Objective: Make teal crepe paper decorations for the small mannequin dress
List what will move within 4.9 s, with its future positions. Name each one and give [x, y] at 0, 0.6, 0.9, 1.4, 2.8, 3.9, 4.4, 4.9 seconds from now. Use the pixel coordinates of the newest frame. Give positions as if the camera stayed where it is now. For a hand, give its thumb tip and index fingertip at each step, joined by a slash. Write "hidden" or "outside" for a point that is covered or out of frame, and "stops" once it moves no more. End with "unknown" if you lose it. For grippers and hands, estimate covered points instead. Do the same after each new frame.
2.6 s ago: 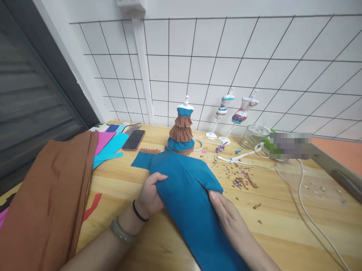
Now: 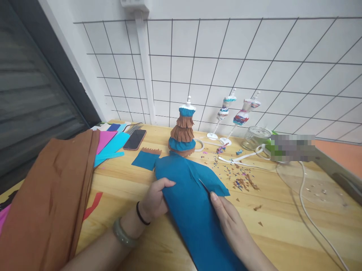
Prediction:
large teal crepe paper sheet: [193, 207] [193, 207] [192, 206] [173, 188] [167, 188] stops
black and yellow thread snips: [207, 190] [207, 189] [208, 194] [211, 206] [209, 147] [187, 188] [185, 189] [184, 181]
left hand: [175, 182]/[177, 187] [175, 183]/[182, 184] [174, 181]/[183, 181] [147, 156]/[160, 152] [146, 158]/[158, 156] stops
right hand: [210, 195]/[208, 209] [209, 194]/[203, 204] [211, 193]/[204, 201] [198, 215]/[198, 220] [191, 151]/[205, 160] [194, 189]/[185, 194] [190, 190]/[185, 192] unknown

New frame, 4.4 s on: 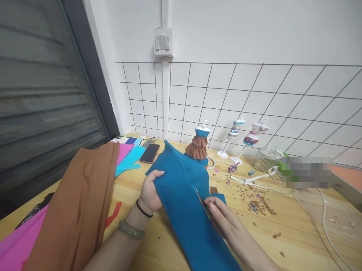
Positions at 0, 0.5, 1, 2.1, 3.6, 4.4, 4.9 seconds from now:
large teal crepe paper sheet: [186, 203] [185, 203] [186, 203] [186, 203] [197, 211] [196, 214] [194, 211]
black and yellow thread snips: [204, 204] [202, 196] [200, 188] [199, 185] [273, 221] [218, 228] [221, 226]
left hand: [165, 172]/[180, 172] [167, 172]/[180, 171] [166, 171]/[179, 169] [167, 171]/[181, 169] [184, 184]/[196, 185] [185, 182]/[194, 182] [175, 173]/[190, 175]

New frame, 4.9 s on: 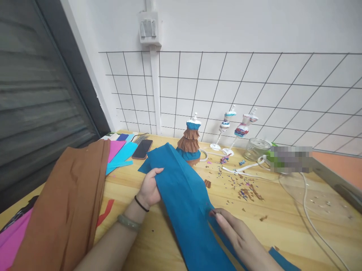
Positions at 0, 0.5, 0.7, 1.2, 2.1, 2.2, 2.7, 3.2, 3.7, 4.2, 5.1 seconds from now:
black and yellow thread snips: [212, 215] [211, 219] [210, 218] [208, 213] [201, 201] [201, 201] [200, 196] [198, 194] [196, 193] [197, 197] [195, 191]
left hand: [166, 168]/[182, 168] [164, 168]/[178, 168] [163, 168]/[178, 167] [163, 165]/[182, 165] [161, 165]/[175, 163] [160, 165]/[174, 163] [160, 166]/[169, 164] stops
right hand: [215, 215]/[209, 224] [212, 215]/[215, 233] [210, 211]/[210, 228] [208, 209]/[210, 225] [201, 196]/[193, 198] [202, 196]/[193, 198] [200, 194]/[193, 191] [198, 194]/[189, 195] [197, 193]/[189, 197] [197, 192]/[189, 196] [195, 190]/[189, 195]

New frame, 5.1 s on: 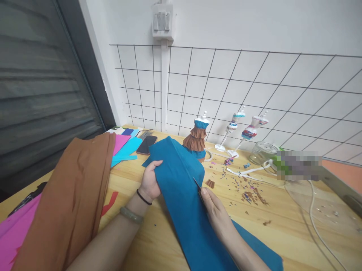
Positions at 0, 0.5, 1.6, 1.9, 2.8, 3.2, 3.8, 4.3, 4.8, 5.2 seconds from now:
black and yellow thread snips: [200, 190] [199, 187] [197, 183] [197, 183] [197, 181] [198, 181] [197, 178] [196, 176] [196, 174] [195, 171]
left hand: [164, 162]/[173, 160] [163, 161]/[172, 159] [165, 163]/[174, 161] [165, 162]/[174, 161] [167, 163]/[177, 163] [167, 164]/[179, 163] [167, 164]/[177, 163] [167, 165]/[177, 163] [168, 164]/[180, 163] [168, 165]/[181, 164]
right hand: [200, 189]/[194, 193] [200, 188]/[194, 195] [198, 185]/[192, 192] [198, 184]/[190, 189] [198, 182]/[190, 186] [198, 181]/[189, 183] [197, 178]/[190, 183] [196, 178]/[190, 183] [197, 175]/[193, 183] [197, 172]/[191, 181]

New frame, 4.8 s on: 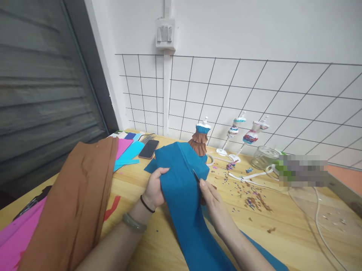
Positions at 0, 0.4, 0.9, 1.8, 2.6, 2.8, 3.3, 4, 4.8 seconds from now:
large teal crepe paper sheet: [186, 203] [186, 203] [186, 203] [184, 201] [184, 200] [182, 199] [192, 207] [210, 219] [192, 227]
black and yellow thread snips: [198, 178] [197, 176] [197, 176] [194, 171] [194, 171] [199, 185] [227, 196] [251, 223] [213, 226]
left hand: [170, 169]/[182, 168] [170, 169]/[183, 169] [171, 169]/[184, 169] [169, 168]/[182, 166] [168, 167]/[182, 167] [166, 165]/[180, 164] [179, 177]/[195, 179] [200, 197]/[212, 193] [185, 192]/[183, 193]
right hand: [199, 180]/[195, 188] [199, 177]/[193, 186] [198, 177]/[194, 188] [195, 172]/[188, 176] [196, 172]/[191, 182] [201, 185]/[196, 192] [210, 201]/[211, 194] [233, 216]/[233, 220] [205, 229]/[204, 226]

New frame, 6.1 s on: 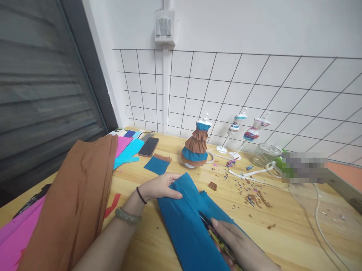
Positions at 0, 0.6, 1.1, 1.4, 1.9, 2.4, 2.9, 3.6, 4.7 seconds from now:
black and yellow thread snips: [214, 233] [207, 221] [204, 218] [204, 219] [203, 216] [202, 215] [202, 215] [203, 218] [194, 204]
right hand: [210, 216]/[213, 243] [206, 214]/[202, 226] [205, 213]/[203, 232] [204, 215]/[204, 234] [204, 212]/[200, 227] [202, 211]/[202, 229] [202, 211]/[204, 229] [203, 212]/[204, 229] [195, 203]/[196, 220]

